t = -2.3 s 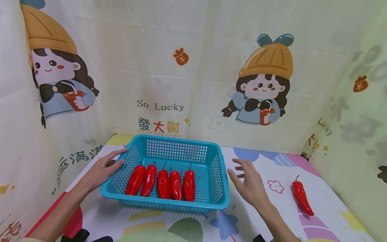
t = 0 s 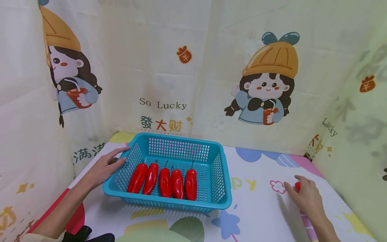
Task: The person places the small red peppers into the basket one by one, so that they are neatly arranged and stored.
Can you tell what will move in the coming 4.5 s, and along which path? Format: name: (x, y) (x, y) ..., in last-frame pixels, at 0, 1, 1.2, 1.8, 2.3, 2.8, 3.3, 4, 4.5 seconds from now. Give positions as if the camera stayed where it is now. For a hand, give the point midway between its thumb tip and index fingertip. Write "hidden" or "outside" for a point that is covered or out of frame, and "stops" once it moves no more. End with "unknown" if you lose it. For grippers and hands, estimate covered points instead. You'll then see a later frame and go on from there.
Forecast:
small red pepper: (299, 190) (301, 194) (301, 195) (300, 190) (291, 180) (280, 174) (270, 170) (251, 166) (238, 166)
right hand: (294, 182) (300, 194) (300, 194) (298, 186) (289, 177) (278, 171) (265, 167) (246, 163) (231, 166)

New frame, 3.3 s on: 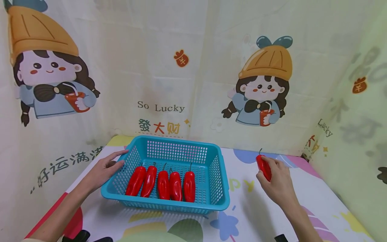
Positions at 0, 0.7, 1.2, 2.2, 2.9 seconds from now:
small red pepper: (265, 168) (246, 164) (232, 165) (207, 179) (204, 186)
right hand: (262, 168) (243, 164) (229, 166) (208, 171) (209, 171)

